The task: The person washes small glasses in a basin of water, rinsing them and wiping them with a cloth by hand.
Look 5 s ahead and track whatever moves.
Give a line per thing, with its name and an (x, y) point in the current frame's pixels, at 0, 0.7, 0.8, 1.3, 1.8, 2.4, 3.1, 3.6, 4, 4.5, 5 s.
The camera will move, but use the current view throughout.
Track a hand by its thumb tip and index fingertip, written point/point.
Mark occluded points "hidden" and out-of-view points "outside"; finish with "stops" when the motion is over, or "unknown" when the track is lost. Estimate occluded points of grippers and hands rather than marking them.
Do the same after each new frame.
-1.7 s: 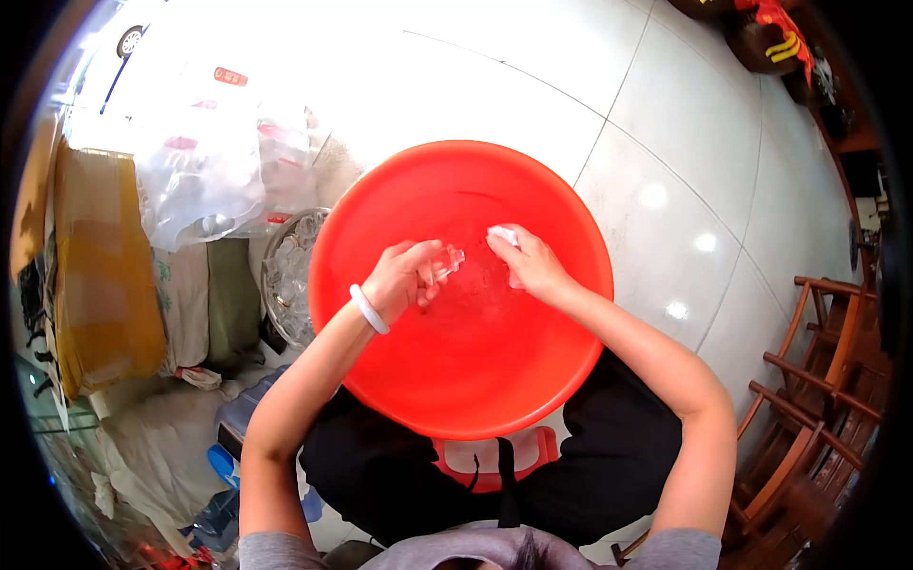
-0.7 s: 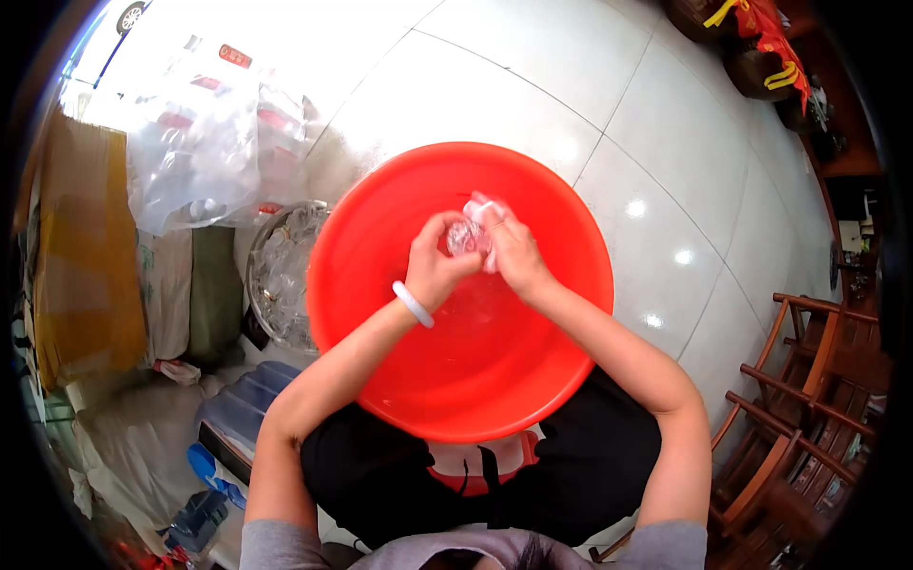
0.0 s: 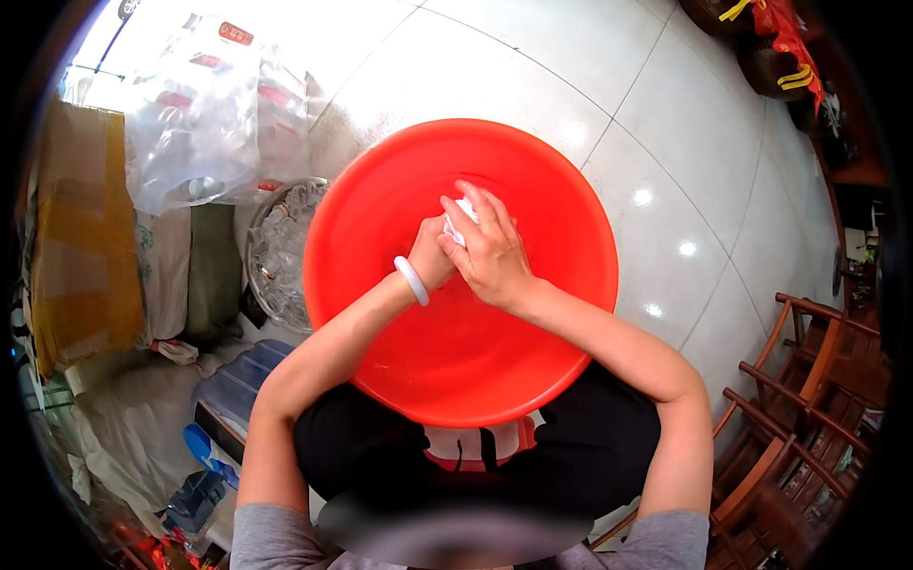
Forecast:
small clear glass: hidden hidden hidden (464, 223) (454, 209) (415, 192) (419, 191) (410, 189) (416, 188) (419, 191) (423, 196)
small white cloth: (461, 218) (462, 210) (468, 205) (483, 208) (479, 204) (467, 196) (461, 314) (482, 278) (465, 270) (479, 270) (474, 285)
left hand: (478, 242)/(475, 227) (476, 230)/(478, 219) (479, 231)/(478, 215) (478, 233)/(471, 208) (471, 221)/(467, 196) (426, 188)/(426, 171) (428, 186)/(432, 178) (422, 181)/(428, 173) (425, 179)/(429, 173) (429, 187)/(433, 178) (432, 191)/(435, 181)
right hand: (444, 233)/(455, 198) (462, 215)/(452, 182) (465, 211)/(459, 179) (480, 194)/(480, 206) (469, 194)/(463, 195) (458, 212)/(467, 205) (453, 333)/(462, 323) (473, 291)/(480, 285) (462, 270)/(471, 260) (471, 277)/(477, 264) (471, 292)/(471, 282)

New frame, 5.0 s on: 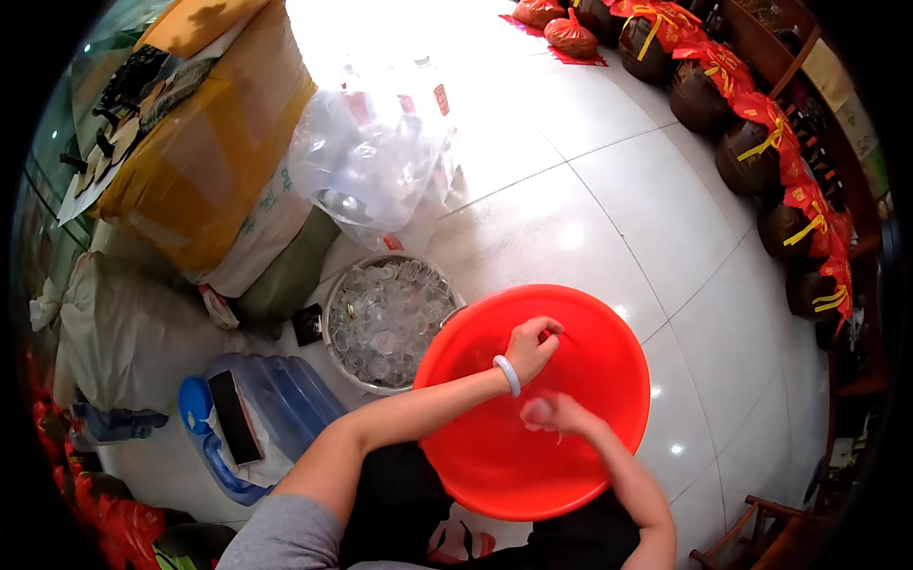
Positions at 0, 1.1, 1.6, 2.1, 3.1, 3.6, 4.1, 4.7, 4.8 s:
small clear glass: (545, 336) (544, 335) (545, 337) (566, 367) (559, 362) (563, 365) (566, 369) (555, 364) (554, 364)
small white cloth: (538, 413) (526, 417) (531, 407) (575, 364) (567, 366) (553, 361) (577, 367) (567, 363) (565, 365)
left hand: (554, 336)/(557, 330) (553, 335)/(557, 331) (553, 335)/(557, 330) (565, 355)/(554, 368) (569, 345)/(576, 357) (556, 335)/(564, 353) (573, 375)/(575, 378) (566, 377)/(569, 355) (566, 374)/(568, 351)
right hand: (536, 418)/(534, 410) (518, 427)/(518, 409) (524, 411)/(523, 402) (582, 358)/(573, 357) (578, 348)/(569, 339) (560, 361)/(566, 339) (577, 357)/(569, 347) (571, 353)/(562, 343) (567, 356)/(561, 345)

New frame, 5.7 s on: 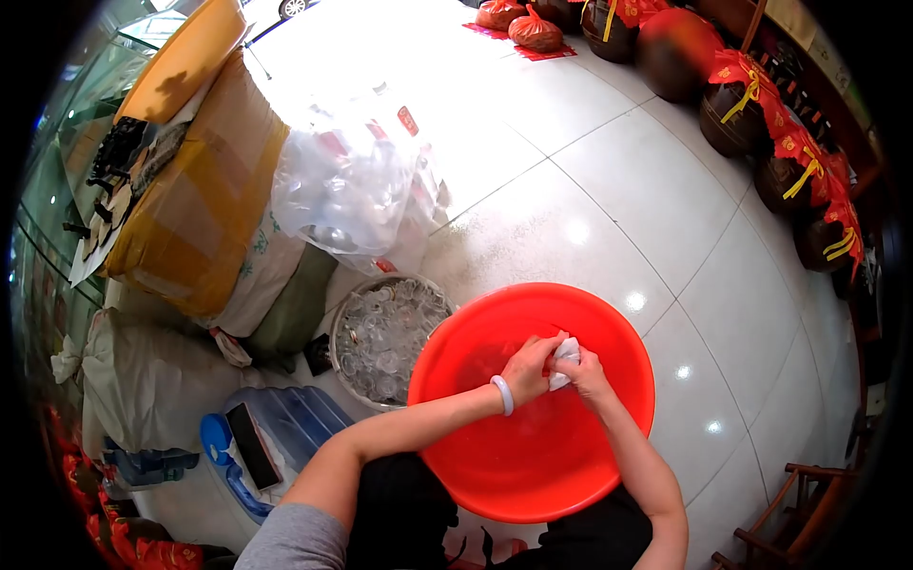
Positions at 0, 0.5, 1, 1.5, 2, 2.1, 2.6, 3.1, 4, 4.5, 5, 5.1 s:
small white cloth: (565, 361) (577, 354) (563, 356) (566, 356) (559, 372) (561, 368) (560, 359) (573, 373) (558, 381) (568, 373) (559, 377) (558, 379)
left hand: (559, 377)/(564, 335) (567, 374)/(572, 366) (561, 377)/(566, 366) (555, 364)/(560, 343) (553, 383)/(563, 369) (560, 393)/(567, 384) (555, 359)/(554, 347) (565, 382)/(571, 366) (554, 394)/(559, 381) (562, 387)/(569, 373) stops
right hand: (553, 359)/(552, 353) (571, 345)/(574, 347) (557, 352)/(563, 332) (556, 353)/(549, 354) (552, 361)/(548, 357) (563, 351)/(545, 357) (561, 358)/(559, 331) (569, 343)/(550, 355) (558, 353)/(550, 363) (571, 339)/(547, 356) (564, 353)/(556, 352) (566, 352)/(553, 354)

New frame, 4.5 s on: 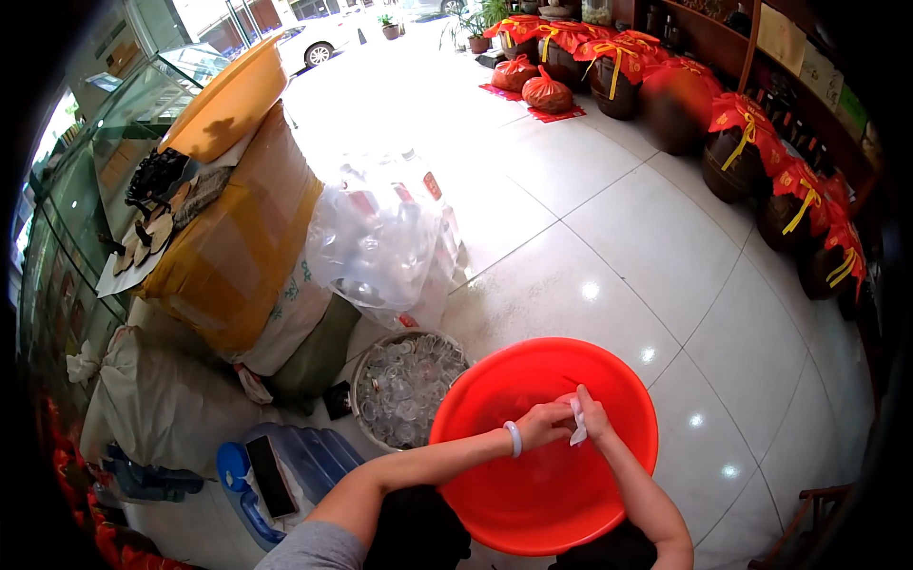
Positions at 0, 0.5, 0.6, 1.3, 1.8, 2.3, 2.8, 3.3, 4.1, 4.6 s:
small clear glass: (566, 418) (558, 414) (559, 416) (558, 414) (565, 406) (547, 403) (552, 410) (556, 407) (555, 405) (548, 403)
small white cloth: (578, 419) (569, 421) (568, 423) (567, 417) (577, 417) (583, 398) (559, 440) hidden hidden (560, 436)
left hand: (572, 430)/(578, 417) (569, 424)/(573, 412) (569, 425)/(573, 414) (565, 424)/(569, 408) (573, 418)/(575, 391) (551, 385)/(555, 392) (561, 408)/(552, 406) (564, 411)/(561, 413) (565, 409)/(564, 413) (553, 404)/(555, 401)
right hand: (580, 387)/(558, 403) (574, 400)/(566, 400) (576, 398)/(564, 401) (573, 394)/(566, 402) (587, 389)/(580, 407) (567, 412)/(579, 394) (555, 452)/(564, 452) (533, 459)/(543, 455) (533, 449)/(543, 447) (543, 423)/(544, 431)

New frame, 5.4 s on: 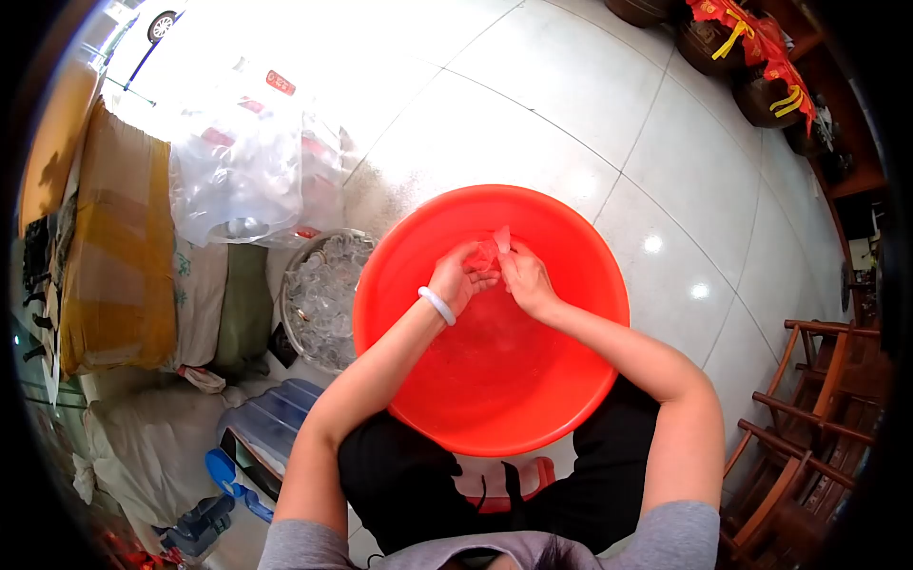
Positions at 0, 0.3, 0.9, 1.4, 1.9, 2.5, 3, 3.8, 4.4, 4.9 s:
small clear glass: (482, 262) (466, 270) (485, 275) (478, 311) (470, 351) (471, 352) (471, 353) (486, 357) (455, 353) (479, 348)
small white cloth: (502, 244) (472, 246) (526, 256) (560, 359) (562, 360) (562, 361) (562, 363) (561, 361) (560, 358) (558, 351)
left hand: (473, 244)/(485, 250) (463, 245)/(478, 247) (482, 264)/(491, 267) (454, 352)/(452, 333) (475, 375)/(471, 351) (453, 388)/(445, 363) (476, 382)/(473, 359) (481, 380)/(482, 358) (466, 370)/(464, 354) (479, 343)/(474, 355)
right hand: (502, 253)/(502, 265) (474, 266)/(470, 247) (529, 260)/(533, 267) (559, 370)/(565, 369) (557, 363)/(565, 361) (558, 359)/(567, 360) (554, 361)/(569, 362) (554, 360)/(568, 360) (555, 359)/(568, 357) (560, 354)/(568, 357)

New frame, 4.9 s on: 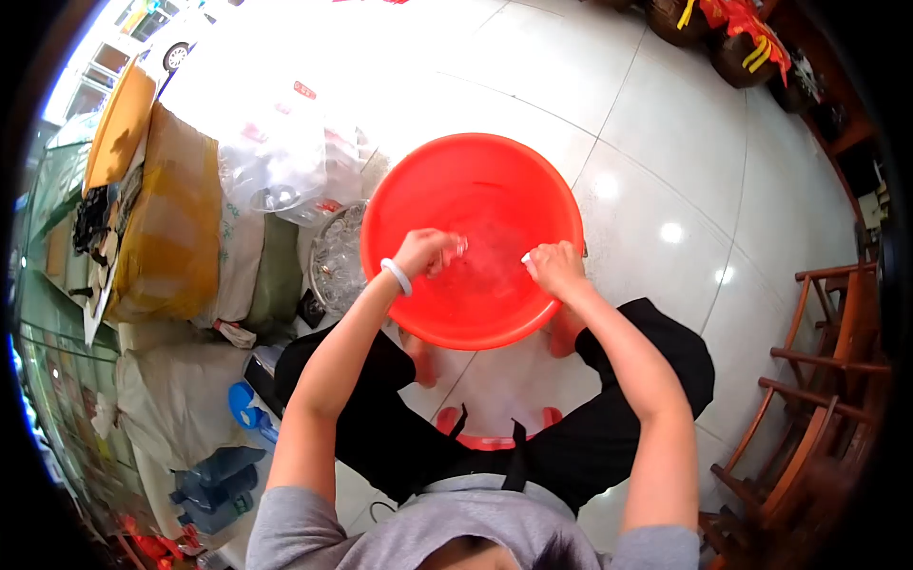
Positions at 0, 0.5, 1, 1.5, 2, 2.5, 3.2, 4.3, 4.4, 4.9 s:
small clear glass: (454, 248) (441, 238) (306, 261) (317, 261) (318, 253) hidden hidden hidden hidden hidden
left hand: (452, 242)/(452, 256) (438, 235)/(428, 230) (310, 263)/(302, 256) (325, 262)/(311, 255) (321, 251)/(308, 252) (325, 205)/(318, 198) (455, 248)/(456, 245) (509, 260)/(507, 257) (506, 264)/(504, 262) (496, 261)/(495, 262)

